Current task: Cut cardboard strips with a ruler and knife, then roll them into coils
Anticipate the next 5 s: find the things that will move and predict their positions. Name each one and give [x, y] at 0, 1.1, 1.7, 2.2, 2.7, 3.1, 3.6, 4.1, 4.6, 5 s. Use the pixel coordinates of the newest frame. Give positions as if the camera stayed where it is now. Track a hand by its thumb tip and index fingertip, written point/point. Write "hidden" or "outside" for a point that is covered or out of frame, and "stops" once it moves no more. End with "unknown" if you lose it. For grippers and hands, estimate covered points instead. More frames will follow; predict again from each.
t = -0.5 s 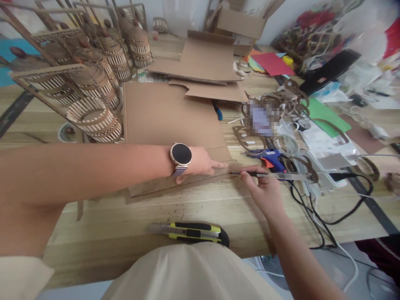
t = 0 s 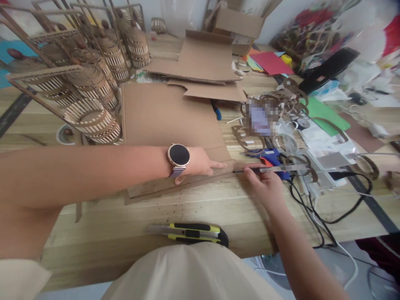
black and clear pen: [270, 169] [253, 190] [202, 198] [210, 192] [229, 194] [193, 195] [251, 187] [211, 183] [205, 183] [205, 184]
long flat cardboard strip: [188, 178] [182, 178] [183, 178] [183, 179] [183, 179] [185, 178] [182, 178] [180, 178] [176, 178] [176, 178]
left hand: [175, 176]/[203, 180] [159, 182]/[183, 183] [158, 182]/[181, 184] [160, 181]/[182, 184] stops
right hand: [246, 168]/[243, 170] [230, 173]/[224, 165] [179, 194]/[176, 194] [188, 189]/[185, 190] [202, 190]/[199, 190] [173, 193]/[170, 196] [227, 174]/[222, 170] [200, 179]/[196, 173] [193, 179]/[189, 174] [194, 179]/[189, 174]

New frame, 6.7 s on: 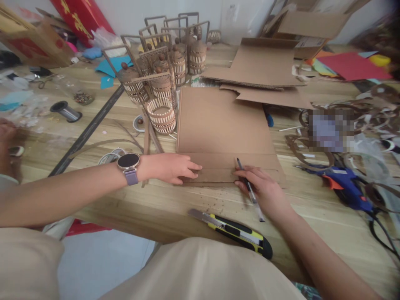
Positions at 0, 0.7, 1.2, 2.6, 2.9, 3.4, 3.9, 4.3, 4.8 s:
black and clear pen: [249, 189] [253, 193] [198, 190] [260, 188] [234, 189] [200, 191] [309, 184] [242, 152] [239, 149]
yellow and black utility knife: [233, 231] [233, 231] [233, 231] [233, 231] [233, 231] [233, 231] [233, 231] [233, 231] [225, 225]
long flat cardboard strip: [221, 175] [222, 175] [218, 175] [216, 174] [218, 174] [217, 176] [218, 175] [219, 175] [225, 159]
left hand: [183, 180]/[196, 181] [182, 172]/[196, 183] [181, 175]/[192, 182] [178, 175]/[196, 184] [179, 175]/[196, 184] [181, 174]/[194, 183] [178, 175]/[195, 183] [196, 181]/[194, 179] [207, 168]/[205, 166]
right hand: [238, 181]/[233, 176] [223, 184]/[216, 176] [184, 189]/[176, 186] [236, 185]/[236, 189] [212, 185]/[206, 185] [189, 187]/[181, 187] [265, 181]/[271, 193] [254, 156]/[257, 156] [222, 235]/[225, 219]

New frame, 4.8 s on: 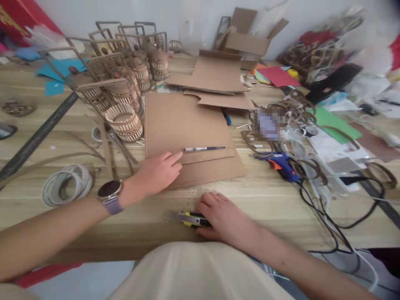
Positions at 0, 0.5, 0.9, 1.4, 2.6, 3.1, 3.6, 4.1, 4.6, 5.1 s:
yellow and black utility knife: [199, 221] [225, 205] [226, 201] [232, 196] [203, 174] [200, 175] [216, 170] [218, 169] [221, 169] [227, 168]
left hand: [177, 169]/[176, 168] [173, 187]/[176, 179] [166, 183]/[172, 176] [166, 183]/[172, 177] [192, 162]/[192, 145] stops
right hand: [198, 231]/[199, 215] [219, 204]/[213, 197] [222, 197]/[207, 187] [226, 197]/[211, 173] [203, 176]/[202, 176] [203, 176]/[201, 177] [206, 174]/[196, 176] [208, 173]/[200, 178] [217, 173]/[208, 178] [223, 173]/[215, 177]

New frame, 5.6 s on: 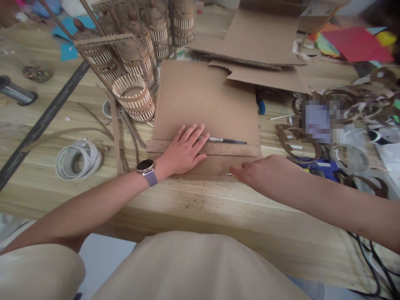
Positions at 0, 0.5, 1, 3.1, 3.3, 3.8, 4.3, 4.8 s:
yellow and black utility knife: [264, 173] [274, 174] [289, 175] hidden [310, 180] [281, 180] [238, 173] [241, 170]
right hand: [257, 174]/[242, 178] [262, 173]/[246, 177] [277, 174]/[259, 177] unknown

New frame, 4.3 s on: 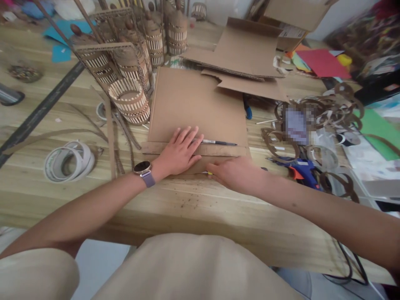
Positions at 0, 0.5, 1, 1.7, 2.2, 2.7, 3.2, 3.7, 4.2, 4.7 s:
yellow and black utility knife: [230, 172] [232, 170] [248, 171] [271, 173] [279, 175] [288, 177] [295, 179] [297, 179] [243, 175] [226, 170]
right hand: [211, 175]/[214, 173] [218, 170]/[211, 172] [232, 172]/[226, 174] [251, 172]/[244, 174] unknown

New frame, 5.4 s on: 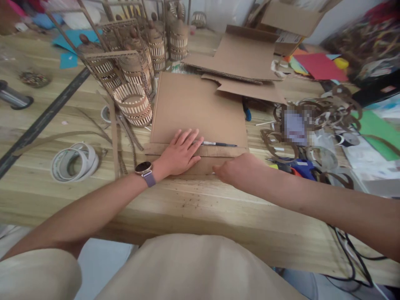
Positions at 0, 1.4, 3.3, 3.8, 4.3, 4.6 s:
yellow and black utility knife: [244, 170] [309, 170] [236, 170] [281, 175] [297, 180] [252, 179]
left hand: [200, 157]/[202, 139] [200, 155]/[201, 137] [196, 152]/[200, 137] [196, 152]/[200, 138] [197, 152]/[201, 137] [190, 151]/[194, 137]
right hand: [232, 171]/[223, 173] [268, 173]/[275, 169] [219, 169]/[211, 174] [262, 174]/[250, 173] [265, 180]/[273, 177] [227, 178]/[225, 168]

